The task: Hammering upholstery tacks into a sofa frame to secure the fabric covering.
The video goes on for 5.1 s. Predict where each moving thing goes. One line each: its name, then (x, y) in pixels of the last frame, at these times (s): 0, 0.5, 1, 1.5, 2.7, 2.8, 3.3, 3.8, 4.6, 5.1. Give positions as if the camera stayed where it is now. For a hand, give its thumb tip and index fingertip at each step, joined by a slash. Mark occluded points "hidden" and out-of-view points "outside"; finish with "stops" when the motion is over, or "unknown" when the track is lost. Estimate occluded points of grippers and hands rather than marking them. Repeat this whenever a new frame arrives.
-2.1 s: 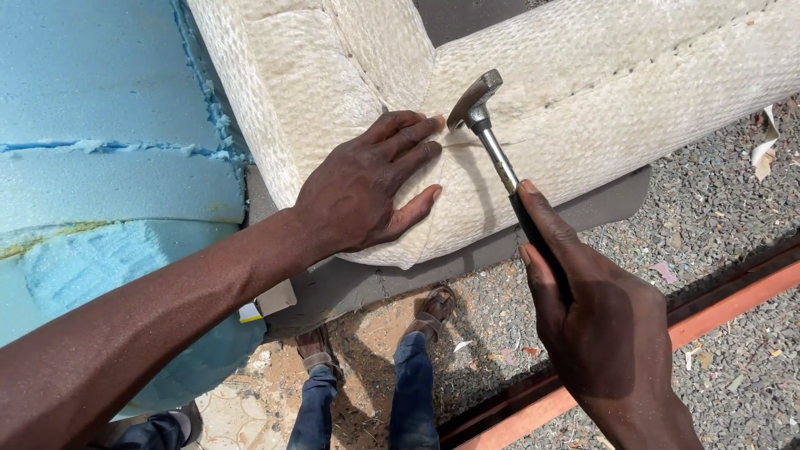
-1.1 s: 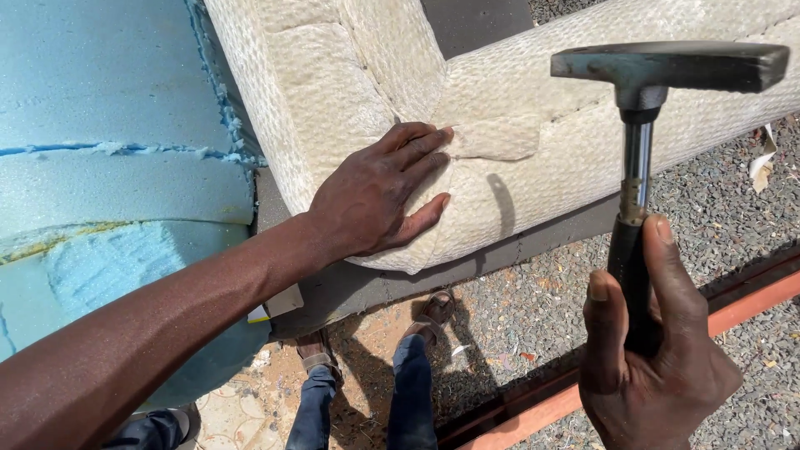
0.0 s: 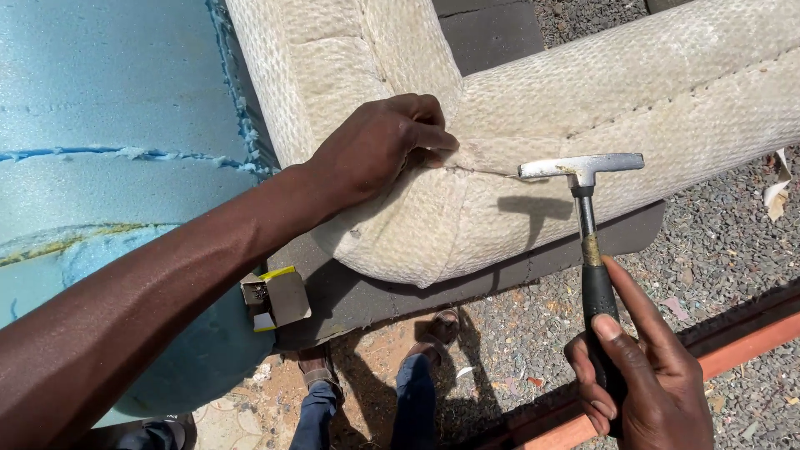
metal hammer with black grip: (591, 256) (556, 233) (499, 219) (536, 226) (498, 227) (489, 222) (503, 212) (519, 277) (593, 92) outside
left hand: (443, 157)/(453, 153) (435, 163)/(435, 159) (420, 168)/(435, 157) (416, 164)/(431, 156) (414, 163)/(432, 156) (414, 162)/(431, 157) (412, 165)/(428, 158) (415, 165)/(428, 159) (415, 163)/(433, 153) (419, 157)/(432, 158)
right hand: (599, 320)/(603, 255) (557, 317)/(577, 245) (520, 295)/(529, 241) (542, 301)/(566, 250) (510, 300)/(526, 257) (503, 291)/(514, 247) (513, 288)/(527, 242) (520, 352)/(535, 307) (587, 156)/(615, 139) (599, 48)/(625, 7)

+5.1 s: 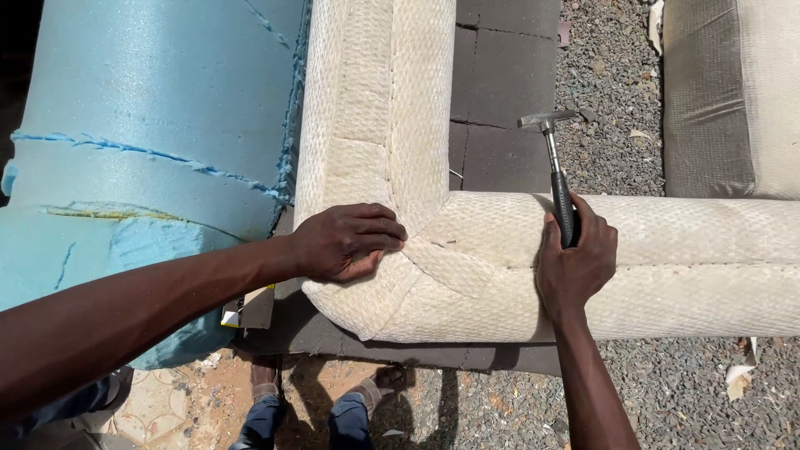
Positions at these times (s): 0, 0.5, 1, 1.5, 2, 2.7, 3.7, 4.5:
left hand: (385, 249)/(397, 251) (389, 248)/(402, 247) (388, 250)/(410, 241) (385, 250)/(410, 239) (385, 247)/(409, 237) (384, 244)/(408, 238) (381, 248)/(406, 237) (375, 242)/(393, 242)

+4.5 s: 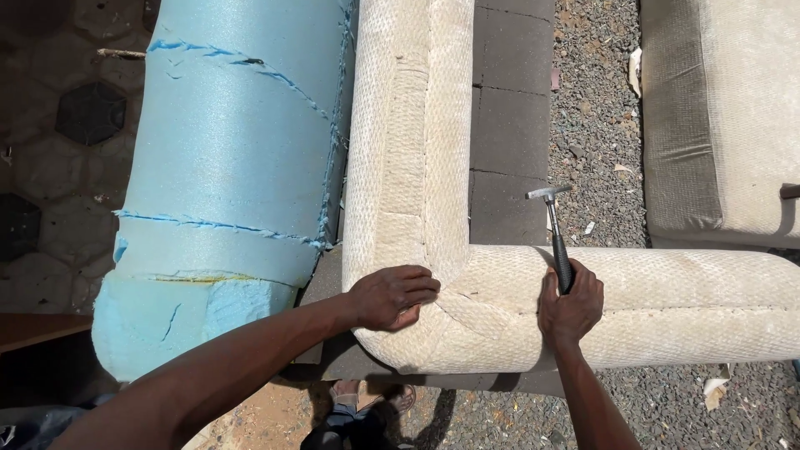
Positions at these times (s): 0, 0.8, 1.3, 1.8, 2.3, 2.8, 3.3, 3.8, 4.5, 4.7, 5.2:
left hand: (419, 304)/(431, 302) (415, 305)/(442, 282) (418, 305)/(446, 279) (421, 303)/(438, 288) (421, 303)/(436, 288) (423, 300)/(434, 290) (428, 299)/(440, 288) stops

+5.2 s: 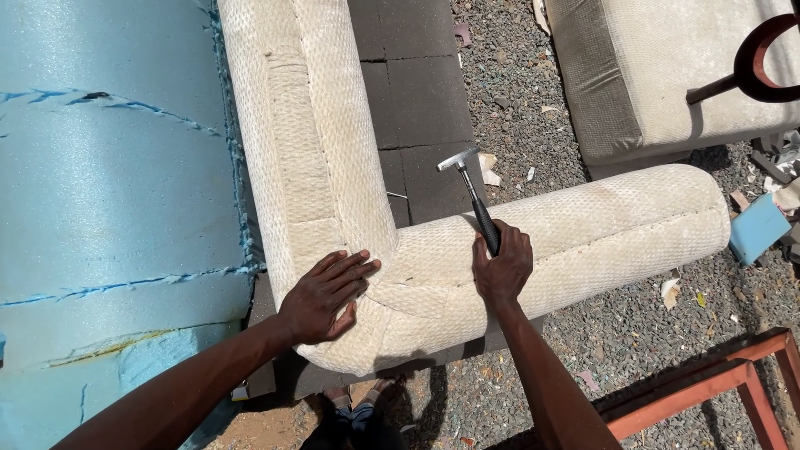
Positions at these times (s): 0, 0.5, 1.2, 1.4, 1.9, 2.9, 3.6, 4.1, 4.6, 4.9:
left hand: (357, 302)/(368, 289) (355, 302)/(367, 289) (352, 303)/(364, 290) (353, 303)/(363, 291) (352, 303)/(362, 290) (351, 302)/(353, 295) (350, 303)/(353, 297) (352, 304)/(354, 297) (357, 304)/(372, 286) (359, 304)/(364, 296)

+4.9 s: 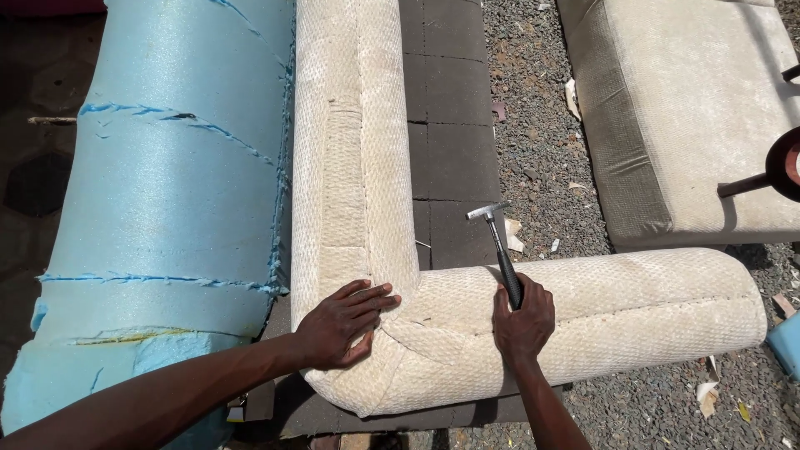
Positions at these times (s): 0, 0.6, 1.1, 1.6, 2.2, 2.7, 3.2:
left hand: (374, 334)/(380, 327) (397, 108)/(432, 139) (423, 325)/(425, 319) (407, 321)/(407, 320) (405, 318)/(405, 317) (404, 323)/(401, 327) (419, 334)/(404, 333)

